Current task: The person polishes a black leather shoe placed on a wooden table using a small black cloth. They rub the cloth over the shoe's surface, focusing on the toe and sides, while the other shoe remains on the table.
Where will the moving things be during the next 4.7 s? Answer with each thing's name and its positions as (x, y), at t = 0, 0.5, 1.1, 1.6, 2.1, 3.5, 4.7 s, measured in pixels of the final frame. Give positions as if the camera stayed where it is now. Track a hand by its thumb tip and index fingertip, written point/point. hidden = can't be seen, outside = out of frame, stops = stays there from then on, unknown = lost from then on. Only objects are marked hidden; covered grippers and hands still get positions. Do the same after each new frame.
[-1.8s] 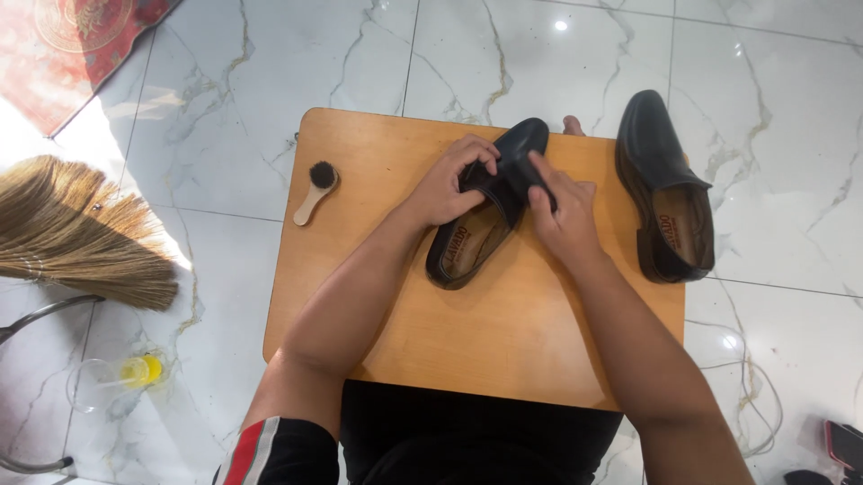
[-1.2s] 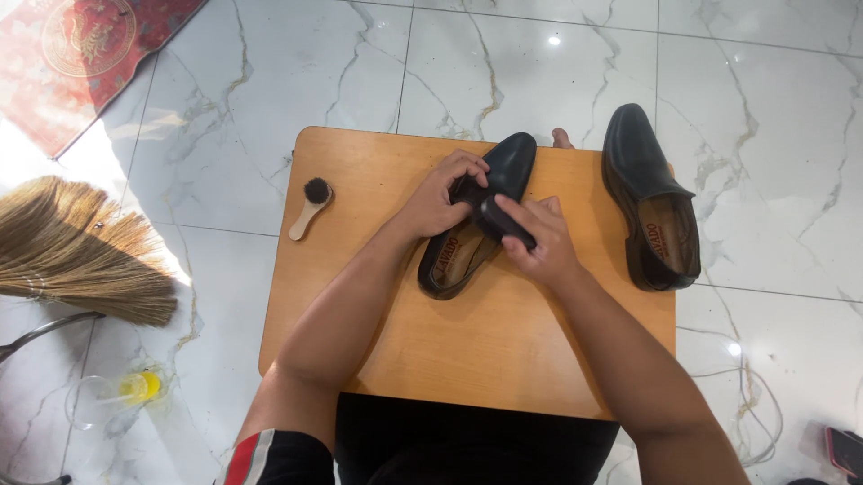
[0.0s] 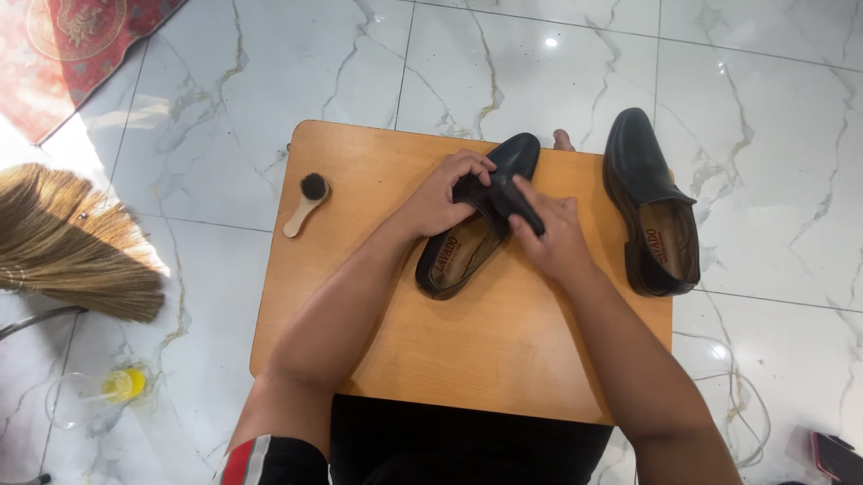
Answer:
black oval shoe-shine sponge: (516, 203) (521, 200) (508, 219) (529, 197) (508, 220) (517, 208) (509, 222)

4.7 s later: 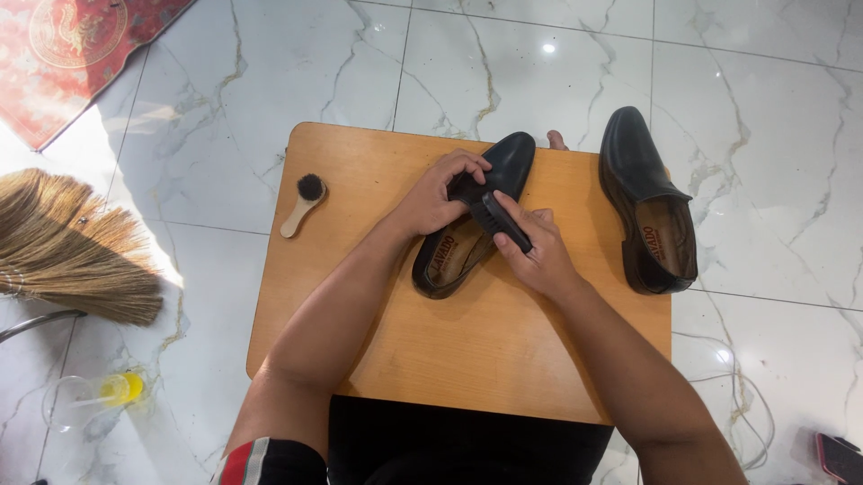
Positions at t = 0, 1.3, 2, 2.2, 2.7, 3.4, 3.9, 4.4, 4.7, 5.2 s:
black oval shoe-shine sponge: (504, 222) (515, 209) (519, 201) (511, 216) (510, 226) (507, 222) (516, 208) (517, 208) (516, 206) (505, 219)
right hand: (497, 235)/(499, 193) (504, 224)/(509, 184) (509, 215)/(517, 174) (504, 228)/(508, 188) (500, 238)/(507, 193) (500, 235)/(503, 192) (508, 219)/(513, 178) (509, 218)/(515, 178) (509, 218)/(513, 177) (494, 233)/(501, 187)

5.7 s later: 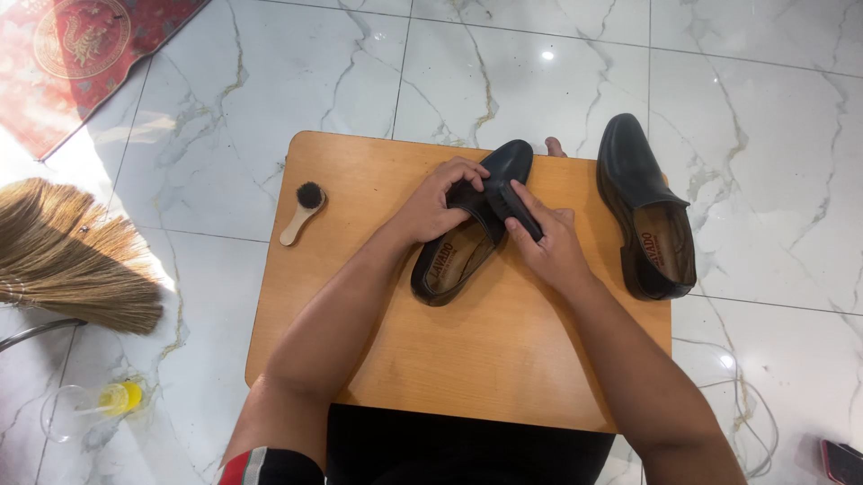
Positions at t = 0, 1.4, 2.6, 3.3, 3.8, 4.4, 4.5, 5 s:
black oval shoe-shine sponge: (516, 212) (501, 236) (514, 212) (503, 228) (515, 212) (503, 228) (501, 235) (509, 226)
right hand: (506, 225)/(509, 185) (495, 251)/(493, 210) (504, 227)/(508, 187) (495, 244)/(498, 199) (506, 231)/(509, 187) (497, 243)/(501, 197) (493, 250)/(496, 206) (502, 243)/(504, 199)

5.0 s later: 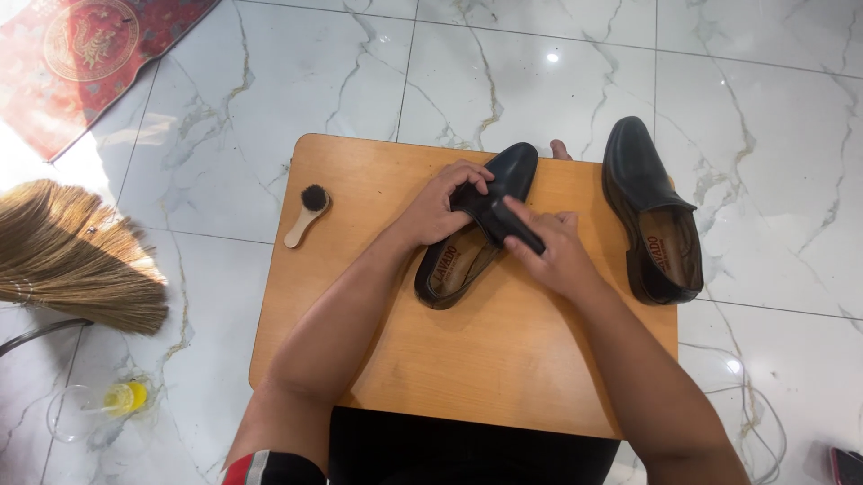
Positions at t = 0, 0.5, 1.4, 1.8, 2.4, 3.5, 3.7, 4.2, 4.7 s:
black oval shoe-shine sponge: (512, 226) (523, 213) (520, 207) (519, 209) (498, 236) (509, 210) (495, 231) (503, 229) (518, 223)
right hand: (506, 244)/(508, 199) (512, 231)/(517, 189) (512, 222)/(515, 183) (509, 227)/(513, 185) (498, 251)/(493, 206) (503, 232)/(503, 187) (489, 258)/(486, 209) (496, 253)/(494, 214) (509, 242)/(509, 206)

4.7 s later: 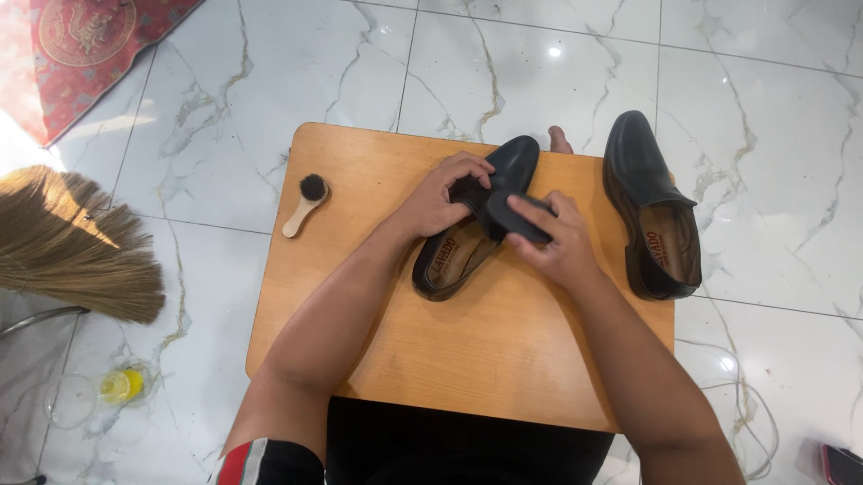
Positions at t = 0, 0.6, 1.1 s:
black oval shoe-shine sponge: (519, 217) (507, 238) (507, 235)
right hand: (509, 236)/(510, 200) (494, 254)/(493, 225) (490, 247)/(491, 220)

